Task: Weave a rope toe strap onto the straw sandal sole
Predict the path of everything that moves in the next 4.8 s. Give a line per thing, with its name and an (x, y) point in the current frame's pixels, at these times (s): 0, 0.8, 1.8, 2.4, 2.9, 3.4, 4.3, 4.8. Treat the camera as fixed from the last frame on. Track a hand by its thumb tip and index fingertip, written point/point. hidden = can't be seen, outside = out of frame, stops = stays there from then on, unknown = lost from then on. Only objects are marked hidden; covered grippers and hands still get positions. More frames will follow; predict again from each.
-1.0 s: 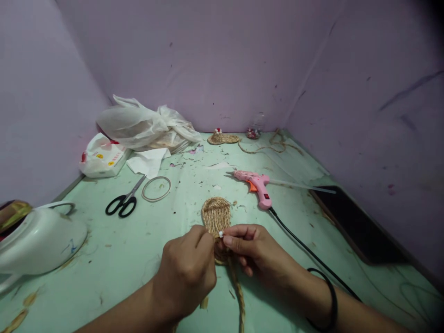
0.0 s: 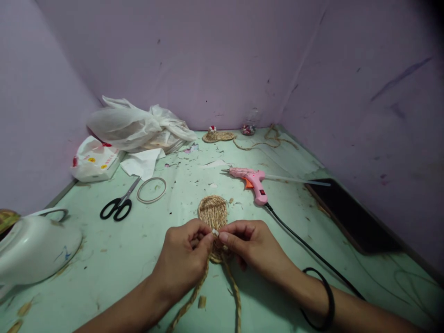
braided straw rope: (189, 302) (236, 297) (239, 311) (239, 315) (238, 310) (238, 310) (175, 311) (181, 302)
small white twist tie: (215, 232) (217, 236) hidden hidden hidden hidden (221, 243) (223, 231)
left hand: (212, 236)/(212, 245) (213, 240)/(214, 253) (213, 244)/(217, 254) (212, 244)/(218, 253) (212, 245)/(216, 256) (214, 246)/(210, 250) (216, 257)/(214, 260) (208, 236)/(203, 238)
right hand: (216, 237)/(217, 242) (215, 241)/(219, 246) (224, 250)/(211, 249) (222, 248)/(213, 251) (224, 244)/(215, 251) (225, 242)/(224, 249) (230, 243)/(227, 250) (235, 228)/(234, 237)

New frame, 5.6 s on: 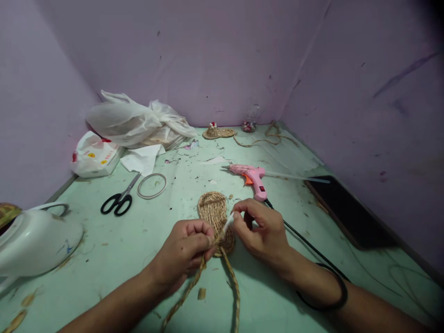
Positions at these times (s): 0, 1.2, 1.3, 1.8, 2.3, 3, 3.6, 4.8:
braided straw rope: (185, 294) (184, 290) (183, 289) (184, 291) (221, 276) (219, 279) (229, 282) (206, 307)
small white twist tie: (230, 220) hidden hidden hidden hidden (242, 204) stops
left hand: (216, 248)/(211, 248) (203, 235)/(203, 233) (204, 236)/(202, 232) (219, 231)/(211, 206) (207, 218)/(203, 221) (214, 229)/(211, 236) (212, 238)/(212, 246) (218, 262)/(213, 274)
right hand: (240, 210)/(237, 213) (244, 197)/(253, 217) (244, 196)/(255, 220) (217, 225)/(211, 243) (221, 227)/(228, 232) (219, 235)/(216, 236) (219, 236)/(224, 248) (218, 264)/(230, 274)

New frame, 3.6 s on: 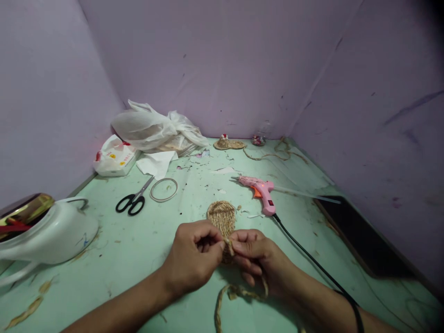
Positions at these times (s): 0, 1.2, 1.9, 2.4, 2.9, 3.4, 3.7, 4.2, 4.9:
braided straw rope: (239, 290) (216, 313) (224, 290) (227, 280) (252, 283) (245, 288) (236, 260) (253, 273) (232, 276)
left hand: (223, 245)/(223, 254) (228, 270)/(222, 281) (197, 209)/(196, 227) (204, 214)/(196, 232) (202, 213)/(196, 229) (213, 221)/(207, 242) (204, 210)/(198, 224) (171, 191)/(168, 193) (188, 203)/(183, 208)
right hand: (231, 244)/(234, 256) (229, 271)/(240, 283) (223, 241)/(223, 258) (234, 230)/(219, 252) (232, 243)/(237, 258) (224, 235)/(233, 258) (232, 233)/(221, 258) (232, 252)/(231, 260) (268, 311)/(244, 302)

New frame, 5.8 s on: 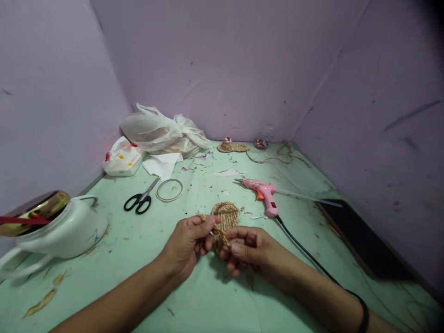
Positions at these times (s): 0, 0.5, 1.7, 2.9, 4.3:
braided straw rope: (223, 240) (230, 226) (225, 237) (231, 219) (275, 221)
black-handled scissors: (143, 197) (146, 193) (152, 188) (201, 206) (207, 226)
white paper sheet: (162, 165) (162, 165) (172, 171) stops
left hand: (218, 220)/(220, 224) (144, 194)/(141, 191) (156, 182)/(149, 177) (213, 218)/(204, 205) (217, 235)/(209, 219)
right hand: (232, 249)/(224, 242) (235, 228)/(239, 236) (235, 241)/(236, 244) (251, 235)/(241, 226) (218, 235)/(212, 227)

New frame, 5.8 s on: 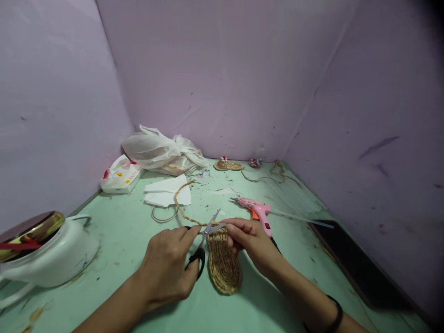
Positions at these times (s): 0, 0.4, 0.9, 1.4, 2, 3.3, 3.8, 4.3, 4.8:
braided straw rope: (179, 209) (179, 211) (179, 211) (177, 208) (177, 216) (173, 222) (185, 216) (176, 220) (181, 220)
black-handled scissors: (203, 240) (203, 242) (202, 239) (189, 224) (140, 209) stops
left hand: (194, 257)/(202, 229) (193, 260)/(206, 233) (189, 260)/(209, 232) (185, 237)/(190, 214) (176, 215)/(169, 237) (194, 233)/(189, 229) (185, 225)/(186, 221) (189, 226)/(187, 223) (191, 227)/(192, 224)
right hand: (224, 226)/(219, 232) (220, 229)/(217, 235) (221, 229)/(215, 229) (222, 228)/(218, 228) (218, 235)/(216, 232) (213, 254)/(214, 262) (231, 245)/(236, 255) (233, 244)/(238, 238) (232, 239)/(232, 239)

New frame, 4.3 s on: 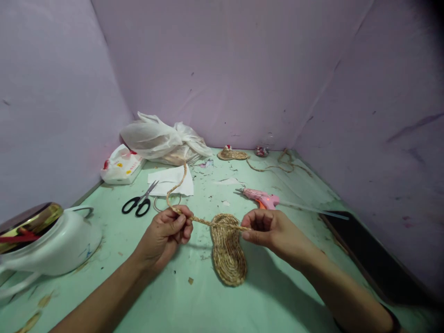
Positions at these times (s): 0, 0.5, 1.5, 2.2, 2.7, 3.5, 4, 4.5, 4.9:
braided straw rope: (178, 212) (182, 212) (171, 214) (171, 222) stops
left hand: (191, 218)/(189, 215) (194, 218)/(194, 216) (214, 224)/(209, 228) (217, 226)/(215, 228) (217, 231)/(215, 231) (213, 229)/(217, 227) (212, 230)/(216, 232) stops
right hand: (239, 237)/(245, 231) (238, 232)/(238, 231) (248, 225)/(252, 228) (243, 232)/(241, 226) (241, 231)/(239, 234) (242, 228)/(242, 231) (244, 230)/(241, 231) stops

